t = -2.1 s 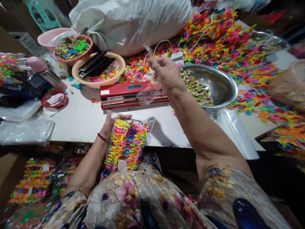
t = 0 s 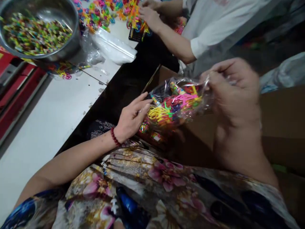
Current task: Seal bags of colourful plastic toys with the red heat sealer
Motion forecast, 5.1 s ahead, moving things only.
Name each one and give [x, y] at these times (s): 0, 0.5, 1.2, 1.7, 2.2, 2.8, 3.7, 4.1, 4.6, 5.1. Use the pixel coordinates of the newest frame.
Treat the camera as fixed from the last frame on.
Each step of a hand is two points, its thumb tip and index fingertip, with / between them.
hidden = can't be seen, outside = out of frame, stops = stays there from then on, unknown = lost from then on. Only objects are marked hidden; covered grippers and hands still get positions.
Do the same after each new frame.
clear bag of colourful plastic toys: [176, 103] [167, 116] [165, 120] [175, 126] [171, 117] [157, 91] outside outside outside outside
left hand: [152, 106]/[154, 104] [154, 114]/[154, 114] [149, 121]/[151, 118] [150, 119]/[149, 121] [157, 124]/[156, 112] [127, 101]/[128, 95] outside outside outside outside
right hand: [204, 75]/[207, 75] [177, 105]/[177, 106] [174, 108]/[174, 108] [187, 117]/[187, 118] [184, 113]/[184, 114] [186, 44]/[185, 52] unknown

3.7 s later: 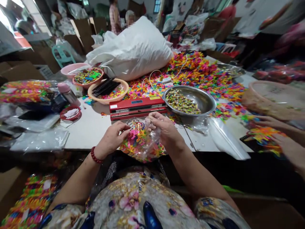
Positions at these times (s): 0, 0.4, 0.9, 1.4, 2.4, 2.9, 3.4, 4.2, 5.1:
clear bag of colourful plastic toys: [142, 140] [143, 137] [145, 135] [145, 130] [151, 127] [150, 138] [147, 137] [145, 133] [145, 131]
left hand: [130, 131]/[132, 131] [127, 126]/[128, 129] [128, 118]/[131, 118] [129, 114]/[131, 116] [141, 110]/[141, 113] [140, 114]/[139, 115] [136, 115]/[136, 117] [142, 125]/[135, 127] [141, 124]/[136, 126]
right hand: [149, 118]/[152, 120] [148, 113]/[149, 113] [146, 117]/[145, 112] [149, 107]/[148, 104] [158, 105]/[157, 107] [155, 111]/[155, 111] [150, 111]/[151, 113] [150, 111]/[151, 113] [150, 107]/[151, 108]

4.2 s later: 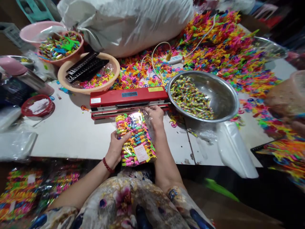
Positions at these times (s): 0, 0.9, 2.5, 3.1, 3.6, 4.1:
clear bag of colourful plastic toys: [135, 139] [135, 138] [134, 137] [131, 157] [130, 165] [133, 170]
left hand: [131, 134]/[123, 131] [129, 133]/[124, 131] [119, 121]/[121, 123] [115, 135]/[124, 128] [115, 137]/[124, 136] [129, 148]/[136, 147]
right hand: [145, 108]/[147, 109] [145, 104]/[147, 105] [149, 125]/[149, 129] [149, 157]/[145, 141] [153, 174]/[148, 157] [153, 188]/[161, 172]

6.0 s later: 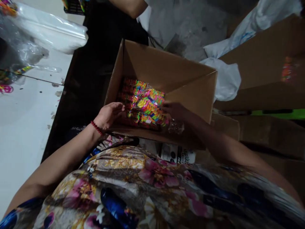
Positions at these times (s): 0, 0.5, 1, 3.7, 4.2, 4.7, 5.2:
left hand: [120, 105]/[121, 104] [116, 112]/[118, 112] [111, 112]/[117, 111] outside unknown

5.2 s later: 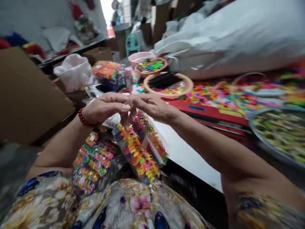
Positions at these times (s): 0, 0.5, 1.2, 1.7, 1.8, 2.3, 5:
clear bag of colourful plastic toys: [138, 148] [215, 151] [201, 158] [193, 163] [191, 161] [190, 161] [201, 147]
left hand: [131, 109]/[128, 117] [211, 118]/[186, 123] [170, 121]/[163, 121] [168, 130]/[164, 128] [166, 120]/[163, 121] [174, 127]/[175, 127] [181, 119]/[176, 124]

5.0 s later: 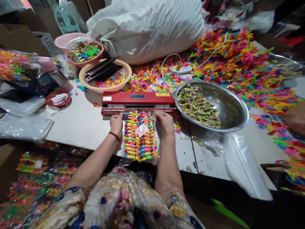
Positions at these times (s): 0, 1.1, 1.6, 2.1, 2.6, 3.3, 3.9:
left hand: [125, 111]/[122, 117] [120, 109]/[120, 111] [125, 121]/[123, 124] [123, 116]/[125, 116] [124, 117]/[126, 113] [140, 137]/[136, 122] [140, 137]/[135, 121]
right hand: [155, 113]/[156, 114] [157, 111]/[158, 113] [157, 111]/[158, 113] [156, 112]/[158, 113] [158, 111]/[161, 111] [140, 106]/[140, 105] [141, 110]/[139, 108]

